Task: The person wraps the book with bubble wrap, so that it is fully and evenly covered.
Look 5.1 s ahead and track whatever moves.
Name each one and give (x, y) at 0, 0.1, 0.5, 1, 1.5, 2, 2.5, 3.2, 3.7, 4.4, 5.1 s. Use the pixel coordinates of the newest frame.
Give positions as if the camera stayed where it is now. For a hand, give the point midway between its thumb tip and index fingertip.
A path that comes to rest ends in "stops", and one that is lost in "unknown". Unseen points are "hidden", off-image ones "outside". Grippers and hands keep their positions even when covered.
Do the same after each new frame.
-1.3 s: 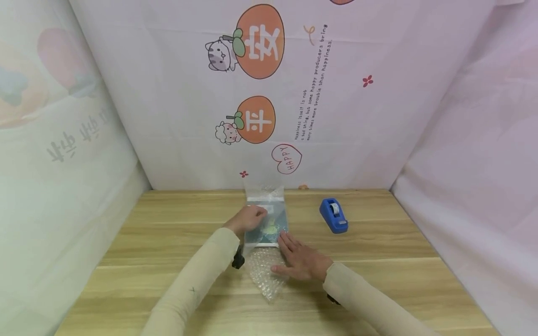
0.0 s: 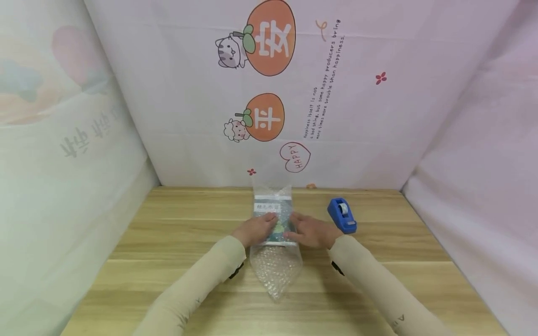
clear bubble wrap sheet: (275, 239) (275, 238) (275, 239) (275, 240) (274, 241) (274, 241) (274, 241) (275, 233) (275, 221) stops
left hand: (282, 220) (281, 220) (280, 221) (280, 224) (272, 238) (275, 272) (284, 282) (277, 273) (280, 237) (280, 211) (277, 212)

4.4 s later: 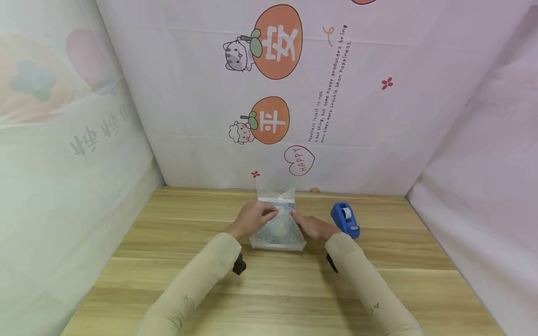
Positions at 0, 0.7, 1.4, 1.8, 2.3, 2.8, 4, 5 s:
left hand: (283, 214) (280, 215) (280, 216) (279, 217) (279, 217) (279, 216) (280, 245) (283, 242)
right hand: (297, 214) (298, 215) (297, 215) (292, 217) (285, 228) (284, 231) unknown

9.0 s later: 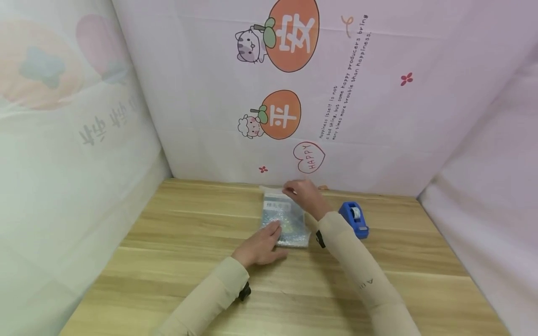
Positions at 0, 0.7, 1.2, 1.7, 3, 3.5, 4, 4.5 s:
right hand: (288, 191) (289, 205) (289, 213) (289, 219) (285, 235) (283, 234) (283, 234) (290, 220)

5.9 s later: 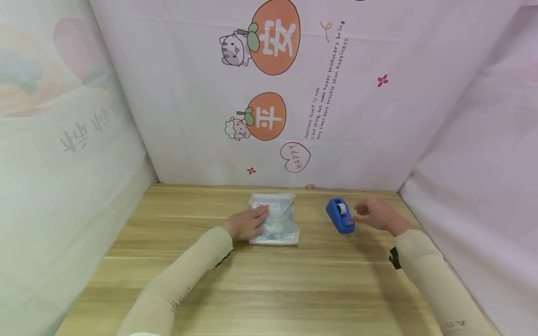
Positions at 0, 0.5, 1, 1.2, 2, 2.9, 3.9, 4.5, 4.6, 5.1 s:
right hand: (358, 213) (357, 220) (355, 223) (355, 224) (357, 226) (356, 221) (359, 225) (361, 231) (360, 228) (361, 237)

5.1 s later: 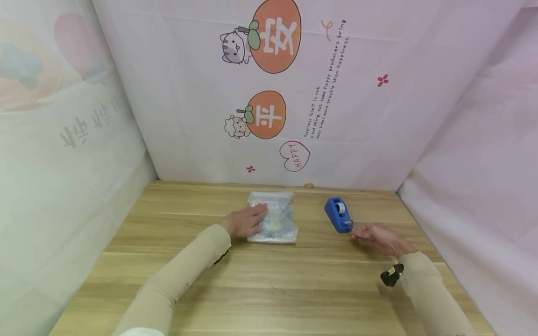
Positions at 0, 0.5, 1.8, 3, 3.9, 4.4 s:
strip of clear tape: (351, 231) (351, 235) (355, 231) (302, 223) (275, 218) (272, 219)
right hand: (359, 237) (358, 240) (362, 237) (308, 222) (279, 215) (276, 217)

